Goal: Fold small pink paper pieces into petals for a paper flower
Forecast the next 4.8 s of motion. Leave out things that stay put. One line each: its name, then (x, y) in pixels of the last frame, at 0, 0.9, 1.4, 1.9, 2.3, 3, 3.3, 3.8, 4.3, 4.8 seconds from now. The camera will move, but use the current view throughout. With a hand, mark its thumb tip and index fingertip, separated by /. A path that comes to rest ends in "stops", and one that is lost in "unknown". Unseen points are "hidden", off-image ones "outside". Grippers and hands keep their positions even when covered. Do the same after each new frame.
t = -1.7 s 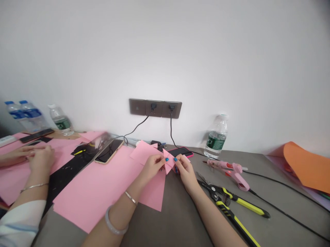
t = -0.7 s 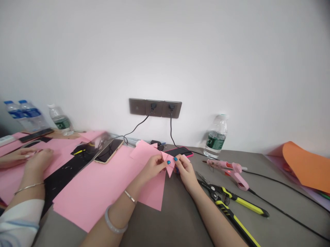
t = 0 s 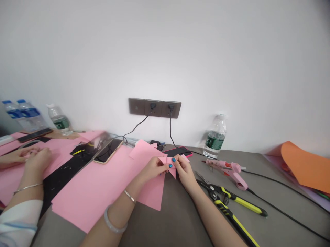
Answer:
left hand: (172, 165)/(166, 171) (170, 163)/(167, 170) (168, 158)/(158, 164) (169, 163)/(162, 166) (169, 160)/(163, 164) (168, 160)/(165, 161) (168, 165)/(167, 154) (167, 164)/(167, 154) (171, 160)/(171, 156) (172, 160)/(173, 156)
right hand: (173, 158)/(175, 166) (172, 159)/(174, 165) (169, 162)/(172, 169) (171, 159)/(172, 163) (171, 159)/(171, 162) (171, 159)/(171, 163) (171, 159)/(172, 162) (170, 160)/(170, 162) (174, 161)/(175, 166) (171, 160)/(169, 160)

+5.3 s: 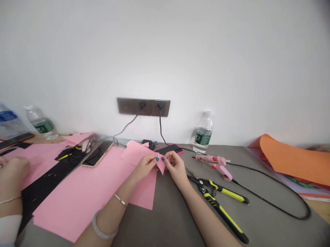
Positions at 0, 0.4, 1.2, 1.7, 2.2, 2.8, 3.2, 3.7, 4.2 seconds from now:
small folded pink paper: (160, 163) (160, 163) (160, 158) (161, 159) (160, 157) stops
left hand: (161, 157)/(161, 165) (160, 157)/(160, 163) (162, 159)/(161, 161) (163, 160)/(160, 165) (158, 154)/(156, 160) (158, 154)/(157, 155) (157, 154)/(154, 160) (157, 154)/(159, 155) (159, 155)/(158, 156)

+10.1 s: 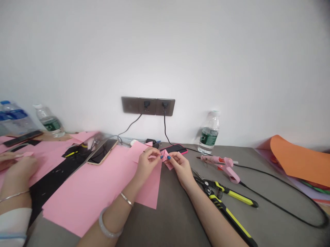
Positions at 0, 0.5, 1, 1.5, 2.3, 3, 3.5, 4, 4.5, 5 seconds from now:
left hand: (161, 156)/(161, 157) (162, 156)/(162, 156) (163, 158)/(162, 158) (164, 155)/(159, 154) (165, 157)/(162, 155) (165, 161)/(164, 154) (164, 162)/(165, 157) (162, 161)/(165, 158) (164, 160)/(166, 156) (163, 157)/(164, 149)

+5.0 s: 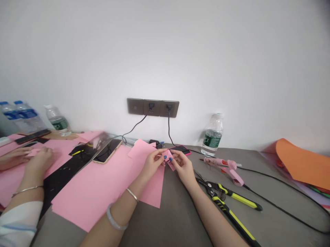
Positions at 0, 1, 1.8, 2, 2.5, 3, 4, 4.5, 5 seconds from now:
left hand: (167, 157)/(167, 150) (165, 157)/(168, 157) (169, 158)/(168, 155) (169, 161)/(169, 153) (167, 157)/(170, 153) (168, 159)/(165, 150) (168, 157)/(168, 157) stops
right hand: (170, 158)/(170, 152) (173, 156)/(171, 151) (170, 158)/(167, 151) (172, 157)/(165, 155) (171, 158)/(167, 152) (171, 156)/(165, 152) (170, 157)/(171, 155) (172, 158)/(170, 156) (171, 158)/(170, 161)

